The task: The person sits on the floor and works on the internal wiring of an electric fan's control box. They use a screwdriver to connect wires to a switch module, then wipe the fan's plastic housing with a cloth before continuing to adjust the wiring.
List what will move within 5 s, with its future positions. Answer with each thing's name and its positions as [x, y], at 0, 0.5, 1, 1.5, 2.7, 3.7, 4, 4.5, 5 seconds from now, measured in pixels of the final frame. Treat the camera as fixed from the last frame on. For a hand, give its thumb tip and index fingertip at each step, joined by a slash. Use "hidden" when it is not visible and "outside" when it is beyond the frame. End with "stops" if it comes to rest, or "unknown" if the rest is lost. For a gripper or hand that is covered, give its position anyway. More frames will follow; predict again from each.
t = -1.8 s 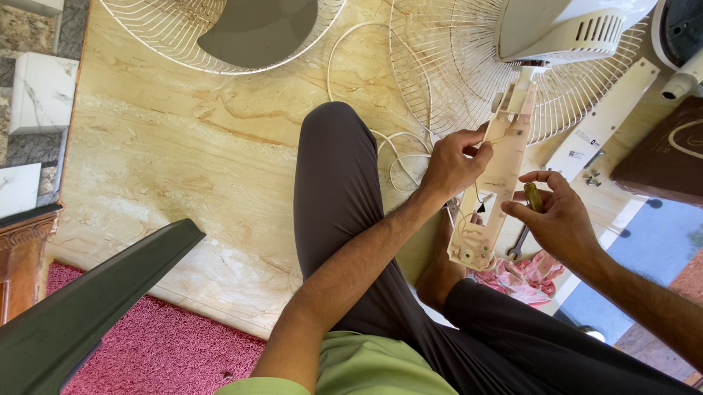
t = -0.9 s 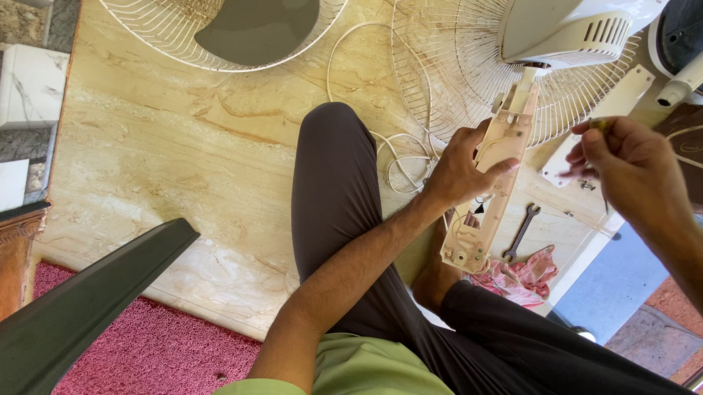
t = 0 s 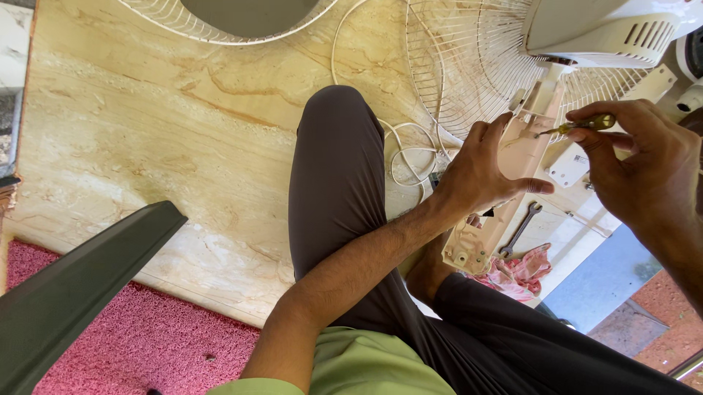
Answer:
yellow-handled screwdriver: [577, 125] [577, 127] [570, 135] [564, 142] [382, 75] [358, 61] [351, 56] [589, 140] [610, 165]
white fan body with open control housing: [506, 178] [505, 176] [508, 176] [508, 173] [505, 173] [519, 148] [511, 191] [525, 194] [519, 200]
yellowish sleeved wire: [513, 140] [510, 142] [513, 143] [512, 142] [511, 143] hidden hidden [536, 156] [535, 155]
left hand: [549, 195]/[505, 115] [548, 196]/[504, 115] [546, 198]/[504, 116] [544, 195]/[504, 116] [543, 190]/[502, 117] [536, 183]/[501, 114] [551, 199]/[527, 116] [572, 213]/[539, 128] [562, 207]/[543, 134]
right hand: [573, 127]/[576, 114] [574, 122]/[585, 109] [567, 136]/[574, 127] [558, 141]/[566, 138] [536, 154]/[538, 143] [330, 49]/[327, 56] [363, 58]/[377, 57] [596, 151]/[598, 119] [622, 187]/[630, 157]

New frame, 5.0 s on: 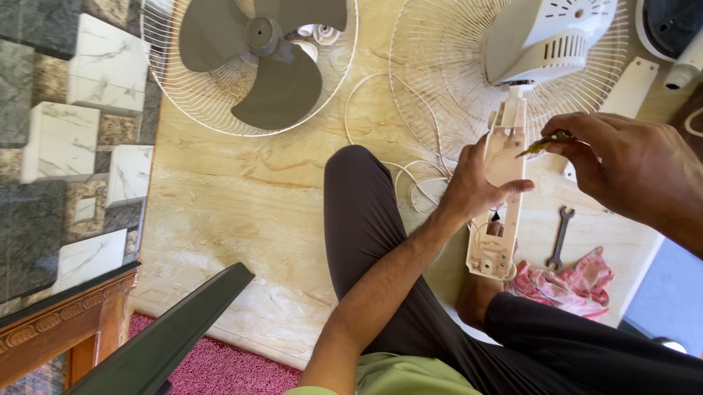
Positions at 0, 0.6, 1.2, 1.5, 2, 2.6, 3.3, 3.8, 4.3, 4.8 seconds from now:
yellow-handled screwdriver: [545, 143] [535, 140] [530, 143] [527, 143] [518, 142] [512, 141] [503, 140] [498, 143] [503, 139] [504, 135]
left hand: [534, 190]/[502, 137] [532, 190]/[486, 134] [530, 189]/[493, 131] [530, 189]/[492, 130] [528, 188]/[487, 131] [526, 186]/[484, 130] [523, 187]/[480, 134] stops
right hand: [556, 155]/[553, 131] [556, 147]/[542, 132] [561, 149]/[534, 136] [566, 151]/[532, 138] [565, 155]/[525, 142] [520, 162]/[492, 141] [511, 138]/[506, 137] [519, 128]/[499, 139] [507, 136]/[499, 131] [511, 134]/[498, 125]

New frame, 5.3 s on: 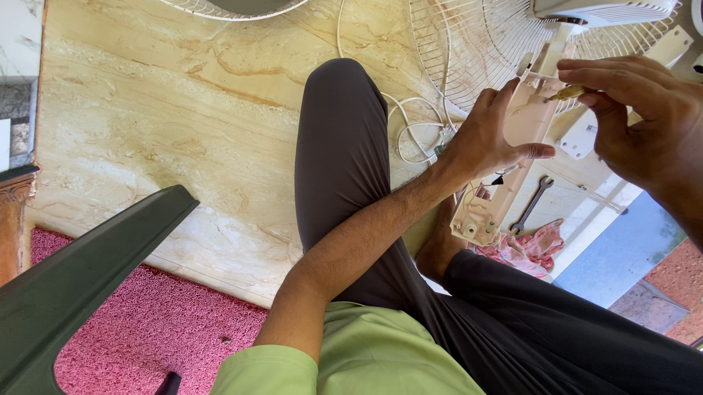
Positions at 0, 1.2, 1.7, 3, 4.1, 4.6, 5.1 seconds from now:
yellow-handled screwdriver: [567, 93] [671, 94] [579, 147] [573, 151] [574, 154] [572, 155] [580, 151]
white fan body with open control housing: [511, 154] [509, 156] [525, 159] [524, 165] [519, 166] stops
small metal screw: hidden hidden hidden hidden hidden [550, 98] [554, 117]
yellowish sleeved wire: [521, 108] [519, 108] hidden hidden hidden [542, 118] hidden
left hand: [552, 158]/[514, 82] [551, 162]/[511, 77] [536, 137]/[566, 89] [539, 124]/[557, 106] [554, 111]/[549, 106] [545, 100]/[552, 93] [550, 123]/[554, 116]
right hand: [578, 84]/[564, 82] [610, 92]/[597, 78] [538, 142]/[549, 130] [538, 152]/[545, 138] [540, 154]/[544, 141] [536, 154]/[544, 141] [534, 159]/[574, 127]

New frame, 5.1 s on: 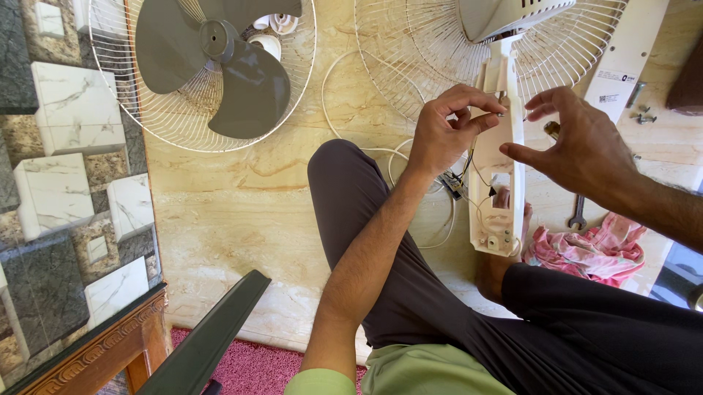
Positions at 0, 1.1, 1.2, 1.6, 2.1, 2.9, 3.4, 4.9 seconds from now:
yellow-handled screwdriver: [554, 131] [543, 139] [545, 138] [546, 143] [545, 146] [548, 147] stops
small metal screw: [500, 114] [505, 135] [506, 134] [502, 139] [500, 142] stops
left hand: [500, 121]/[499, 113] [494, 138]/[501, 131] [495, 138]/[501, 132] [489, 130]/[498, 106] [502, 131]/[491, 116] [502, 124]/[496, 107] [491, 128]/[489, 111] [494, 128]/[482, 124]
right hand: [509, 154]/[541, 110] [510, 146]/[513, 137] [510, 144]/[513, 136] [512, 151]/[514, 141] stops

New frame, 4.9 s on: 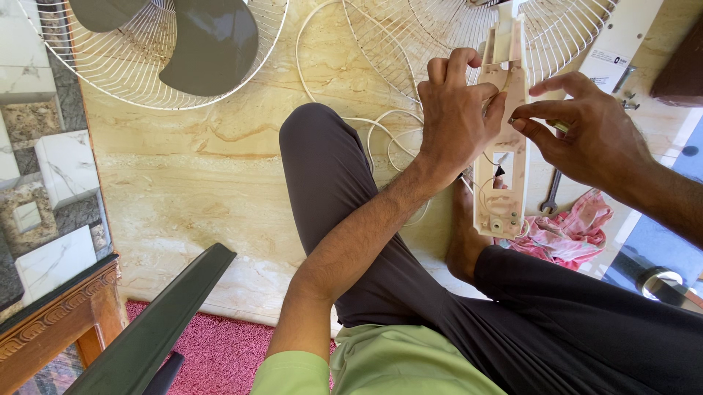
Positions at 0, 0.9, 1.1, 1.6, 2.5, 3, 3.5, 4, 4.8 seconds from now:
yellowish sleeved wire: [504, 84] [504, 89] [502, 91] [497, 97] [491, 100] [490, 101] [491, 100] [496, 93] [498, 87]
left hand: [504, 102]/[492, 96] [503, 111]/[494, 106] [495, 112]/[488, 107] [474, 116]/[489, 93] [469, 124]/[463, 111] [462, 120]/[467, 108] [468, 117]/[464, 103] [484, 130]/[485, 115] [482, 124]/[491, 96]

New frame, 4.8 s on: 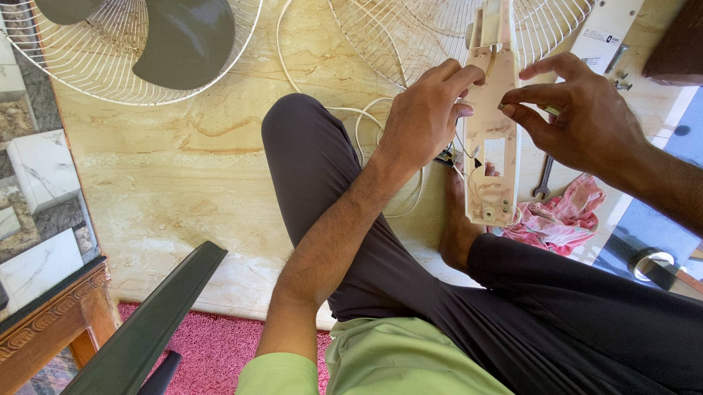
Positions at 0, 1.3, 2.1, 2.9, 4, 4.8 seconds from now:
yellow-handled screwdriver: [552, 111] [556, 112] [564, 112] [597, 127] [623, 142] [590, 145]
pink and white cloth: [555, 218] [555, 218] [555, 218] [555, 218] [555, 218] [589, 218]
small metal screw: [501, 106] [504, 108] [506, 108] [567, 128] [609, 122] [609, 122]
left hand: [471, 111]/[479, 82] [495, 99]/[479, 81] [471, 72]/[485, 74] [482, 90]/[489, 68] [479, 93]/[480, 76] [482, 92]/[482, 73]
right hand: [516, 119]/[511, 104] [516, 119]/[513, 106] [522, 120]/[518, 108] [575, 134]/[575, 131] [620, 119]/[623, 115] [635, 204]/[623, 192]

